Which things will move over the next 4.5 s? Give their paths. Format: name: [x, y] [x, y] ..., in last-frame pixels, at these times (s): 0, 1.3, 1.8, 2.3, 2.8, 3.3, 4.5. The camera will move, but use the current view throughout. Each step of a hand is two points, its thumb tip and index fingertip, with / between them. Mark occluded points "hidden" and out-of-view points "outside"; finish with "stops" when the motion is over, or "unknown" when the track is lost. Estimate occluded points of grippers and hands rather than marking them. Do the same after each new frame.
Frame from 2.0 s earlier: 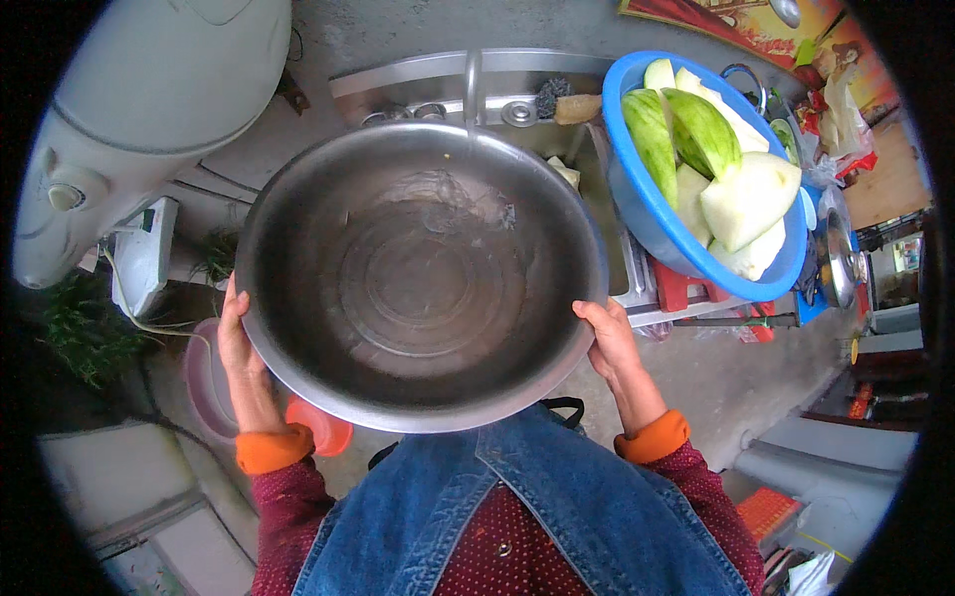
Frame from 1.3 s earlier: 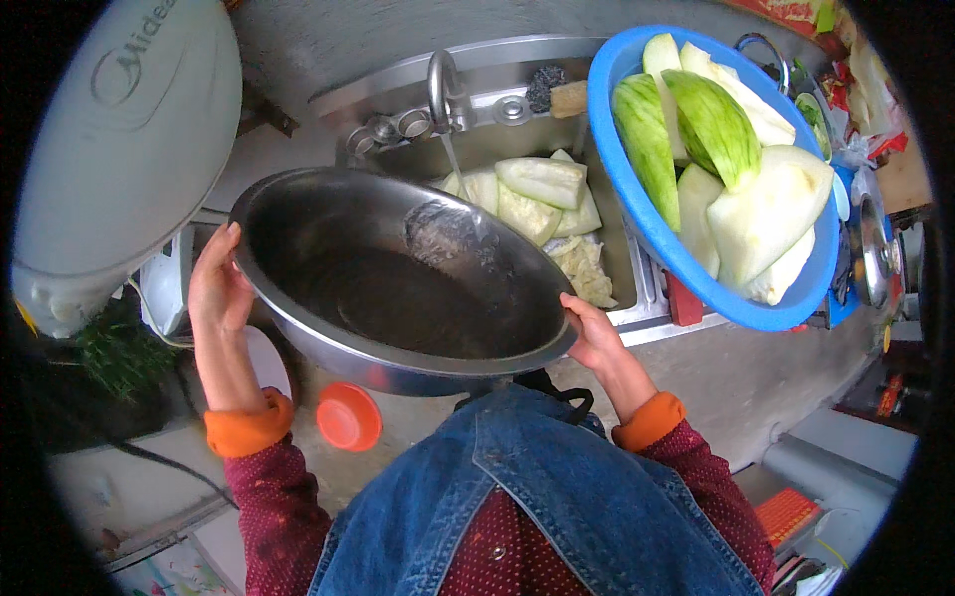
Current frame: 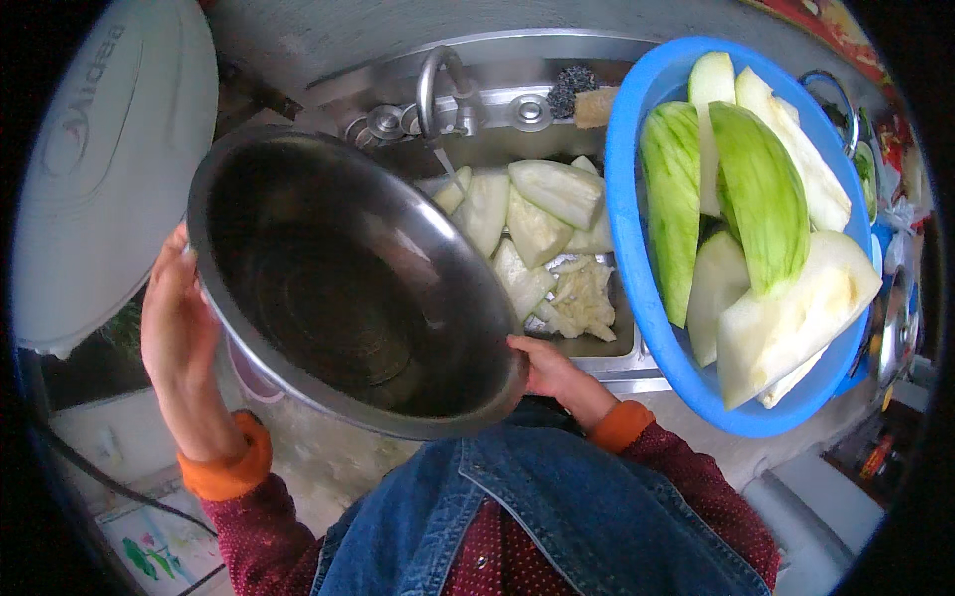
large stainless steel basin: [352, 286] [304, 389] [282, 367] [345, 326] [370, 318] stops
long peeled winter melon piece: [482, 212] [482, 212] [482, 212] [482, 212] [482, 212] [482, 212] [500, 198]
left hand: [186, 249]/[198, 216] [311, 486]/[315, 482] [313, 421]/[318, 421] [376, 375]/[382, 375] [415, 358]/[424, 361] [413, 358]/[423, 360] [422, 352]/[430, 353]
right hand: [507, 336]/[487, 342] [370, 308]/[376, 293] [415, 356]/[410, 325] [432, 369]/[425, 336] [433, 376]/[429, 340] [425, 383]/[419, 347] [495, 208]/[504, 210]

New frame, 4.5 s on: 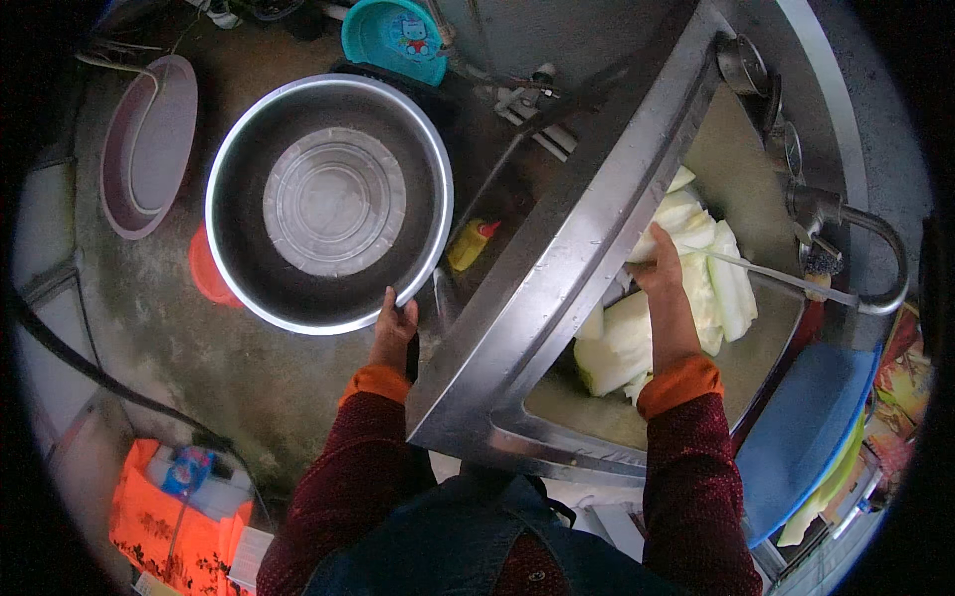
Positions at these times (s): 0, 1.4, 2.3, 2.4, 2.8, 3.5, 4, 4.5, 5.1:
large stainless steel basin: [330, 204] [302, 190] stops
long peeled winter melon piece: [673, 223] [714, 251] [716, 268] [717, 268] [723, 260] [725, 264] [719, 246] [703, 236] [634, 156]
left hand: [389, 288]/[397, 291] [709, 311]/[721, 274] [756, 201]/[751, 208] [753, 211]/[747, 215] [761, 211]/[745, 212] [761, 199]/[738, 199] [743, 235]/[725, 225] [732, 223]/[709, 208] [698, 178]/[652, 121]
right hand: [655, 224]/[645, 224] [714, 263]/[708, 245] [743, 299]/[724, 260] [744, 293]/[720, 256] [726, 286]/[748, 243] [745, 307]/[723, 255] [724, 276]/[705, 249] [675, 351]/[683, 302] [621, 321]/[647, 263]

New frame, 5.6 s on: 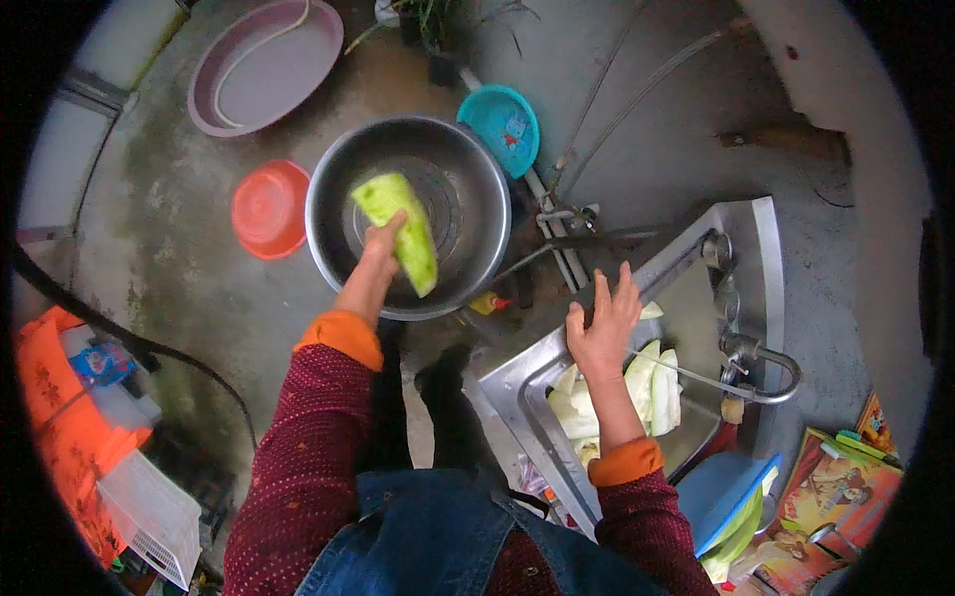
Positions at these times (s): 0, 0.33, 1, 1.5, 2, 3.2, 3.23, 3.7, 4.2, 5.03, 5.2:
large stainless steel basin: [407, 218] [407, 218] [417, 201] [432, 205] [454, 220] [456, 221] [457, 221] [504, 212] stops
long peeled winter melon piece: [400, 228] [373, 260] [449, 194] [449, 194] [449, 194] [449, 194] [449, 194] [449, 194] [449, 194] [449, 194] hidden
tapered peeled winter melon wedge: [569, 399] [569, 399] [569, 399] [569, 399] [569, 399] [569, 399] [569, 399] [569, 399] [607, 368] [745, 430] [747, 433]
left hand: [404, 214]/[402, 214] [384, 255]/[370, 252] [365, 275]/[362, 280] [385, 285]/[385, 287] [420, 298]/[420, 300] [394, 239]/[380, 236] [396, 230]/[381, 227] [554, 235]/[545, 209] [594, 299]/[596, 277] [649, 370]/[636, 345] [655, 367]/[646, 346]
right hand: [575, 308]/[602, 274] [541, 265]/[550, 231] [571, 268]/[578, 250] [571, 265]/[575, 247] [573, 263]/[576, 245] [602, 268]/[618, 245] [603, 274]/[622, 250] [598, 377]/[622, 368] [544, 355]/[535, 348] [650, 380]/[647, 363] [653, 380]/[653, 367]

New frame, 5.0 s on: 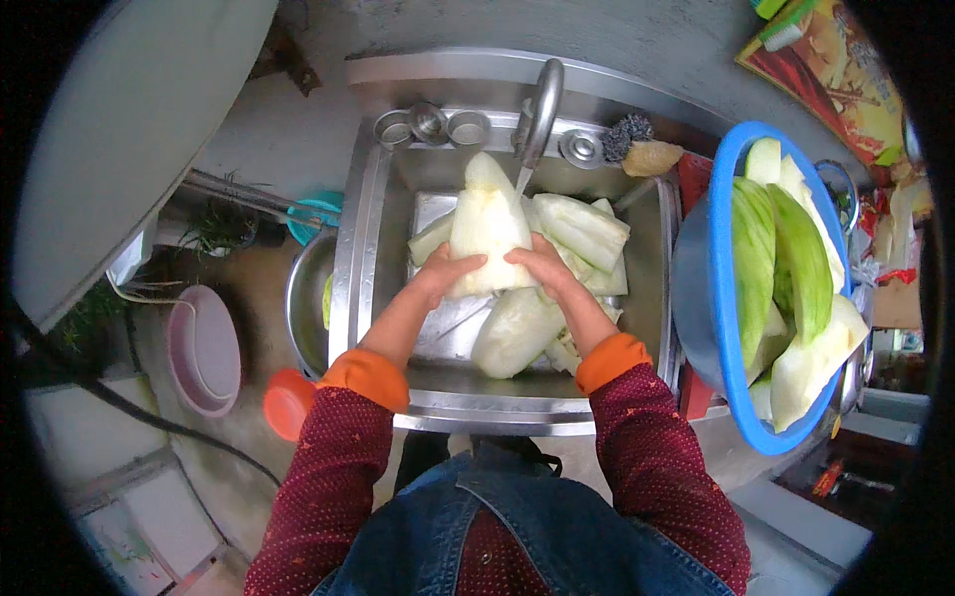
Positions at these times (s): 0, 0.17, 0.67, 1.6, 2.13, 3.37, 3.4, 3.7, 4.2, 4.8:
tapered peeled winter melon wedge: [489, 231] [495, 227] [503, 229] [509, 232] [511, 230] [507, 244] [507, 243] [514, 254] [510, 231] [512, 226]
left hand: [484, 257]/[473, 247] [488, 248]/[481, 237] [498, 253]/[484, 233] [487, 244]/[476, 232] [482, 232]/[482, 223] [507, 254]/[496, 231] [505, 253]/[493, 231] [503, 267]/[497, 245] [470, 241]/[475, 229] [462, 214]/[472, 219]
right hand: [509, 256]/[511, 241] [515, 252]/[520, 237] [507, 227]/[526, 211] [510, 245]/[508, 230] [540, 232]/[516, 233] [505, 226]/[515, 212] [502, 228]/[515, 210] [482, 215]/[492, 189] [514, 212]/[490, 219] [517, 256]/[506, 241]

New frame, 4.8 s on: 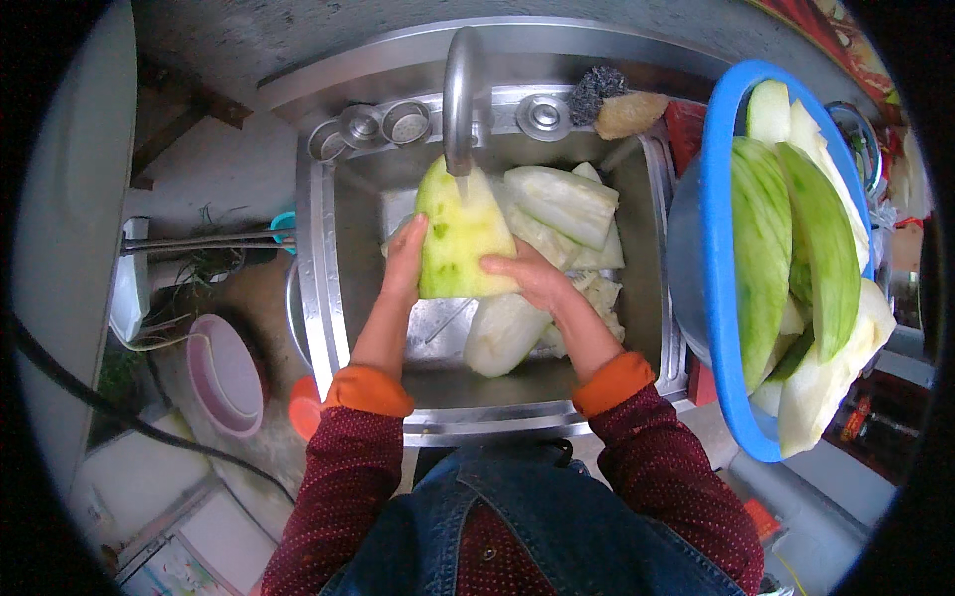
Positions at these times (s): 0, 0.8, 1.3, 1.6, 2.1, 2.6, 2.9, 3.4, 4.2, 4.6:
tapered peeled winter melon wedge: [463, 235] [447, 211] [353, 297] [246, 345] [316, 378] [349, 372] [324, 347] stops
left hand: [420, 216]/[436, 216] [455, 262]/[455, 246] [292, 348]/[303, 328] [273, 406]/[276, 396] [318, 469]/[326, 463] [355, 474]/[362, 468] [353, 468]/[359, 462] [299, 440]/[306, 432] [353, 347]/[363, 329] [465, 309]/[466, 307]
right hand: [481, 260]/[473, 238] [465, 261]/[482, 228] [425, 296]/[431, 261] [281, 345]/[287, 309] [339, 378]/[333, 349] [384, 360]/[375, 347] [379, 357]/[380, 352] [296, 415]/[292, 402] [540, 313]/[557, 304] [527, 302]/[531, 301]

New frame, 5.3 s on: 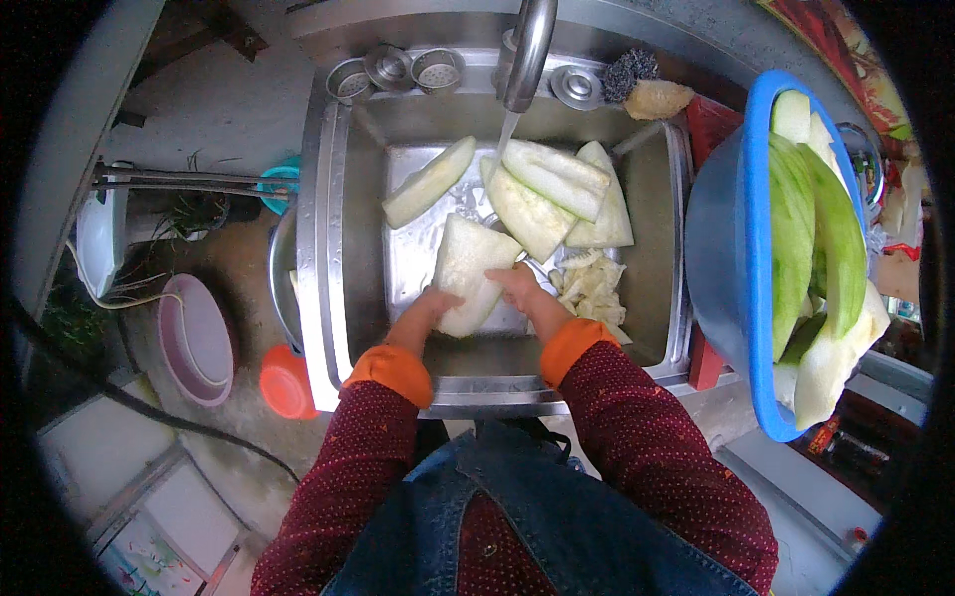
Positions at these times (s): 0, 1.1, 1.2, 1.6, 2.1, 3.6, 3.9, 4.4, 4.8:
broad peeled winter melon piece: [473, 274] [494, 204] [492, 204] [485, 210] [481, 205] [504, 206] [488, 183] [470, 184] [475, 205]
left hand: [463, 301]/[456, 299] [481, 227]/[470, 214] [480, 226]/[471, 209] [477, 233]/[467, 208] [469, 228]/[458, 206] [453, 194]/[457, 171] [432, 181]/[435, 169] [435, 201]/[430, 183] [424, 204]/[426, 187]
right hand: [486, 271]/[493, 267] [502, 214]/[522, 194] [501, 215]/[522, 191] [485, 198]/[539, 159] [493, 195]/[517, 182] [536, 199]/[492, 200] [564, 172]/[524, 161] [448, 199]/[443, 162] [532, 146]/[513, 161]

